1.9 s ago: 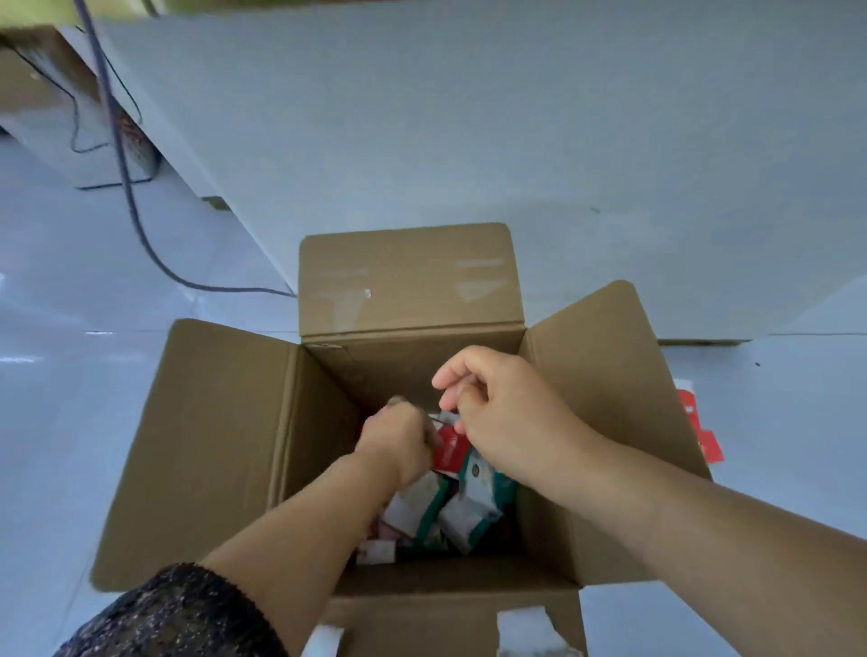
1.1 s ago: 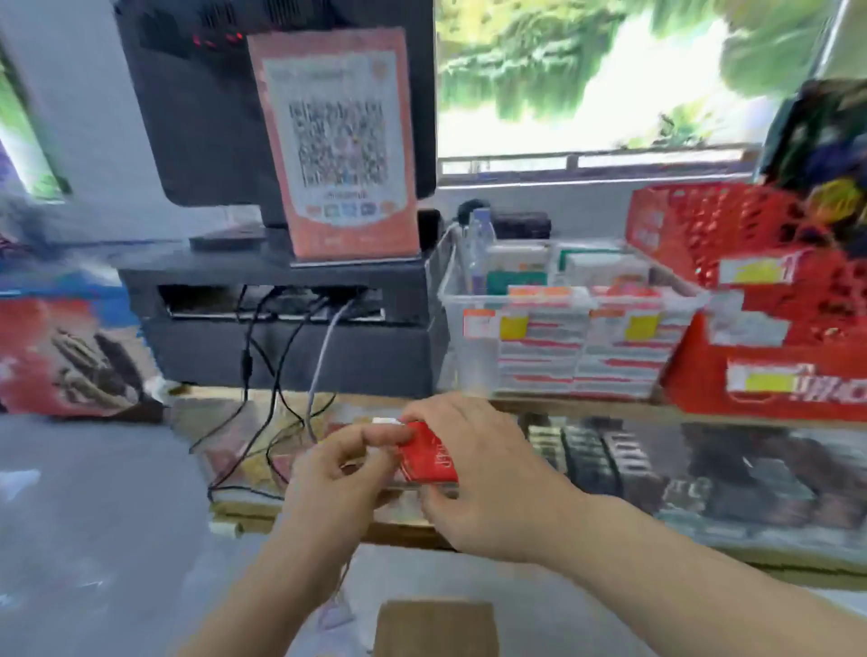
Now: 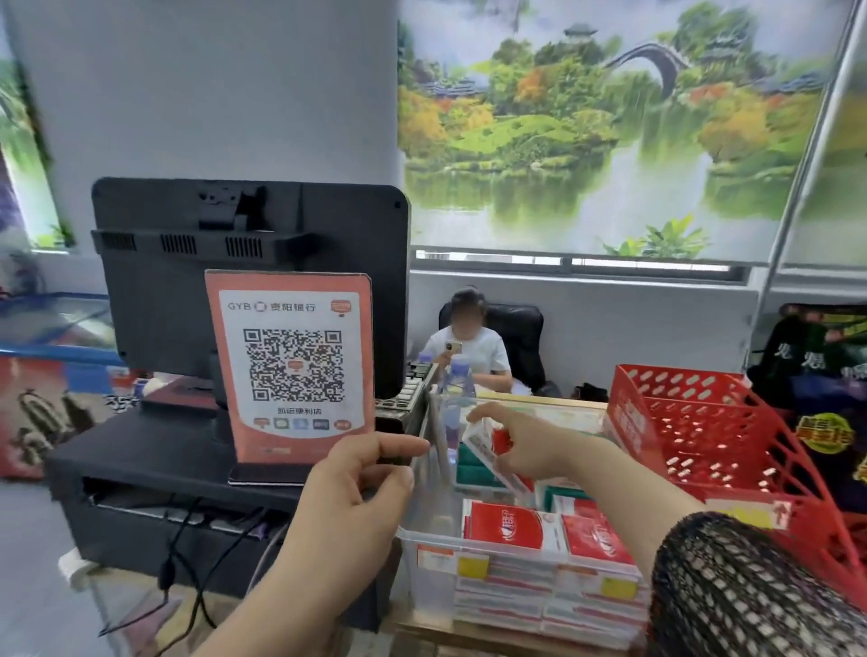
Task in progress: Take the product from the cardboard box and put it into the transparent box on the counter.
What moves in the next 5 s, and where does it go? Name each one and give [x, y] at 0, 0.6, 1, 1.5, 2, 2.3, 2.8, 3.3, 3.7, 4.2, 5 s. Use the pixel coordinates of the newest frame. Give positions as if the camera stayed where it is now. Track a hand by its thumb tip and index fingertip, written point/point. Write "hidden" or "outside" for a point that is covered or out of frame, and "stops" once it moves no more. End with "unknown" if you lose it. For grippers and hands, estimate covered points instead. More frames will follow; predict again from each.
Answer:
red and white tissue pack: [496, 454] [501, 495] [490, 494] hidden hidden hidden hidden hidden hidden hidden hidden
left hand: [408, 468]/[432, 445] [398, 481]/[419, 465] [394, 488]/[418, 471] [381, 495]/[406, 477] [367, 523]/[385, 503] [337, 643]/[359, 629] outside outside outside outside outside
right hand: [506, 464]/[467, 415] [508, 481]/[459, 480] [483, 487]/[480, 490] [464, 478]/[482, 492] [409, 446]/[399, 433] [386, 606]/[378, 589] outside outside outside outside outside

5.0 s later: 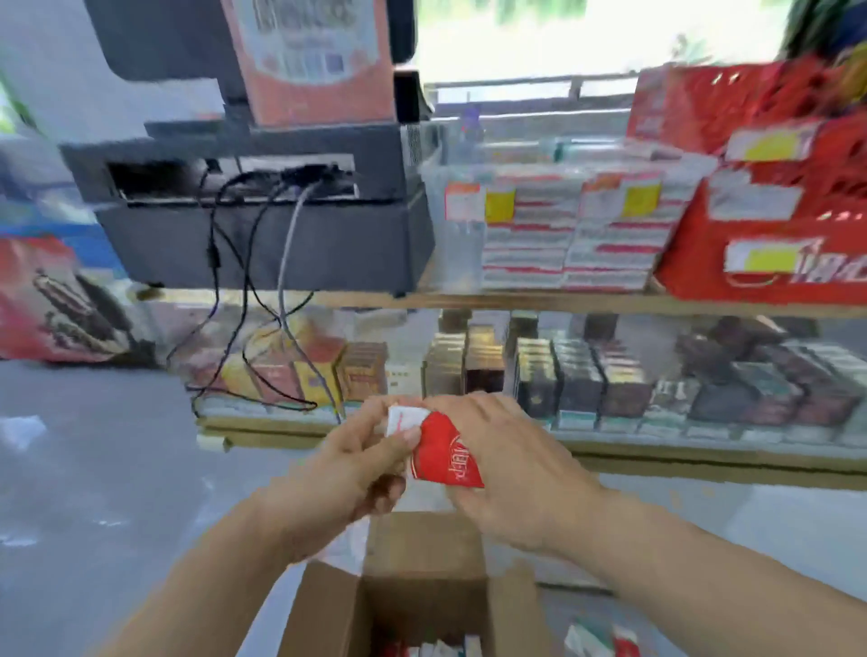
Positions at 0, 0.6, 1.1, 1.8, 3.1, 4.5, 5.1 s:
red and white tissue pack: [436, 447] outside [589, 102] [620, 152] [626, 147] stops
left hand: [421, 432]/[428, 423] outside [418, 8]/outside [432, 64]/[455, 44] [404, 111]/[426, 81] [417, 409]/[433, 407] [408, 626]/[418, 631]
right hand: [437, 474]/[415, 385] outside [577, 92]/[544, 81] [612, 121]/[555, 150] [483, 204]/[492, 205] [439, 388]/[421, 377] [438, 607]/[424, 602]

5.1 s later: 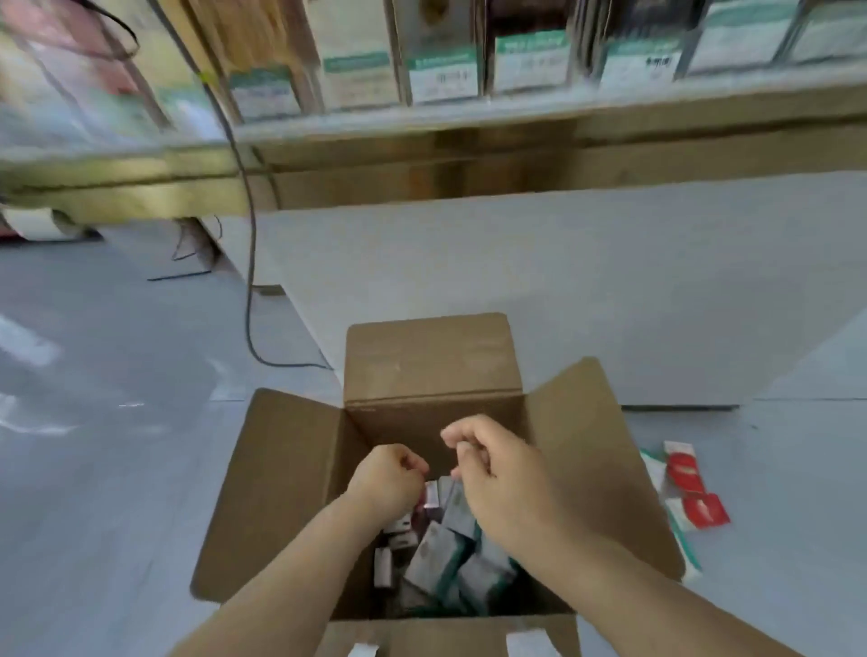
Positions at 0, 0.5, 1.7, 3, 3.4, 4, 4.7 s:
left hand: [415, 468]/[429, 472] [430, 519]/[431, 489] [411, 432]/[405, 417] unknown
right hand: [456, 437]/[433, 432] [451, 446]/[435, 442] [431, 410]/[408, 406] unknown

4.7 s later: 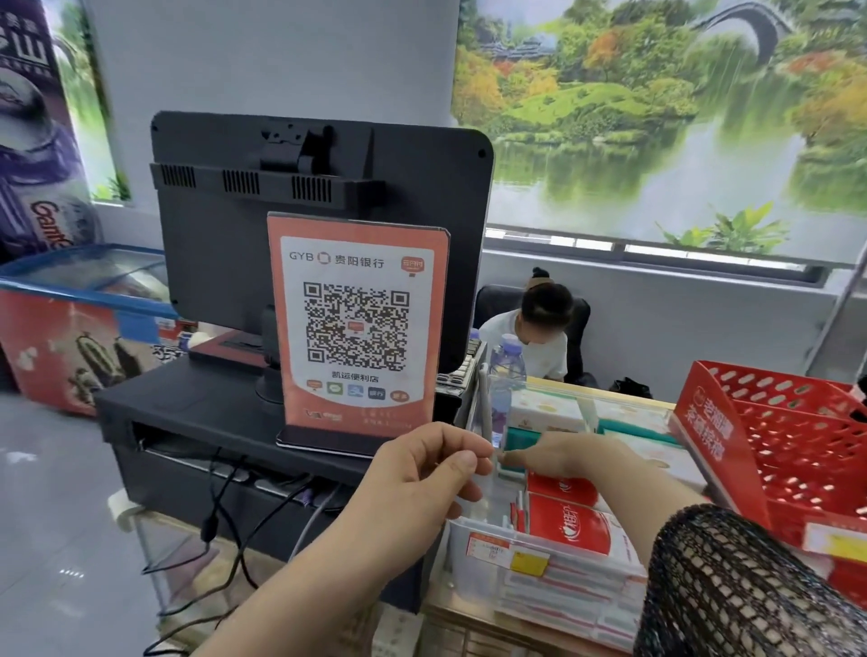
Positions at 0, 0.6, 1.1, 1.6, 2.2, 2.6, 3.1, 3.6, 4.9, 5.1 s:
left hand: [467, 451]/[495, 453] [456, 462]/[480, 461] [467, 457]/[492, 454] outside outside outside outside outside outside outside
right hand: [496, 453]/[533, 464] [501, 477]/[531, 484] [577, 362]/[547, 359] outside outside outside outside outside outside outside

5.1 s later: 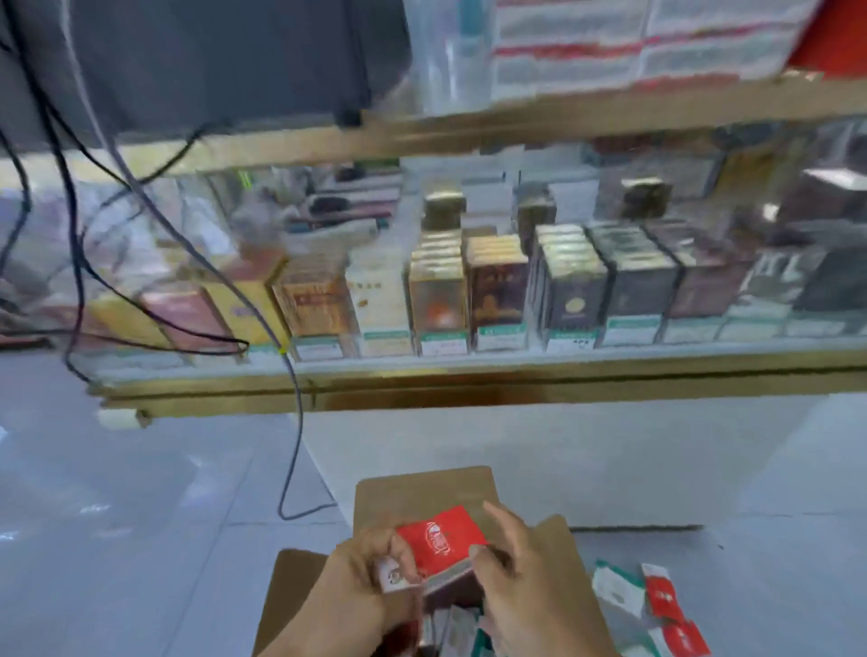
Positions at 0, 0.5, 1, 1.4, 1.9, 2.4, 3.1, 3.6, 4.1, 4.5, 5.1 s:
red and white tissue pack: [433, 547] [490, 357] hidden hidden outside outside outside outside stops

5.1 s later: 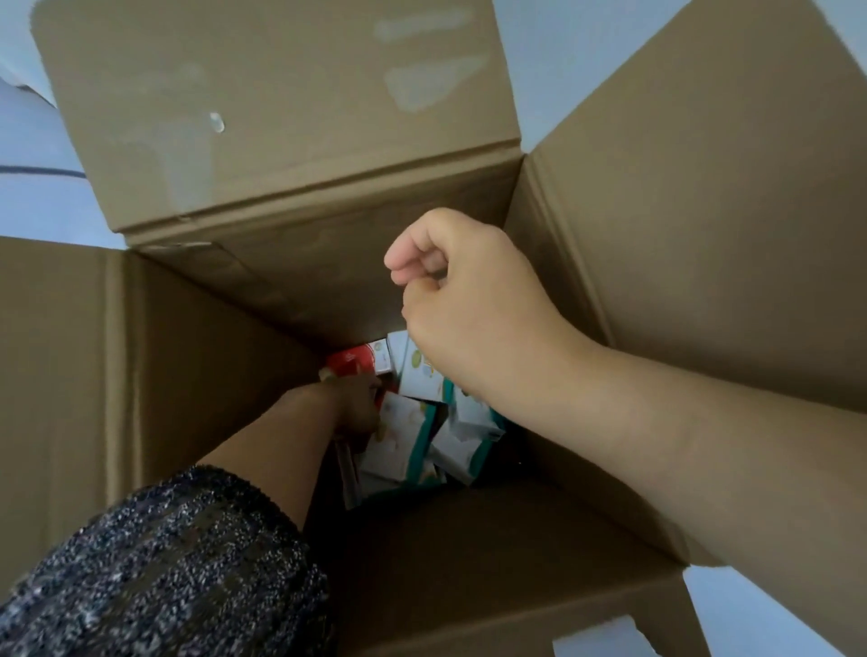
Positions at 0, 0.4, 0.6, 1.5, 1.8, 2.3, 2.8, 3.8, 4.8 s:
left hand: [379, 420]/[376, 397] [385, 407]/[372, 385] [375, 366]/[375, 372] unknown
right hand: [408, 281]/[380, 260] [399, 271]/[362, 243] [349, 213]/[275, 162] unknown

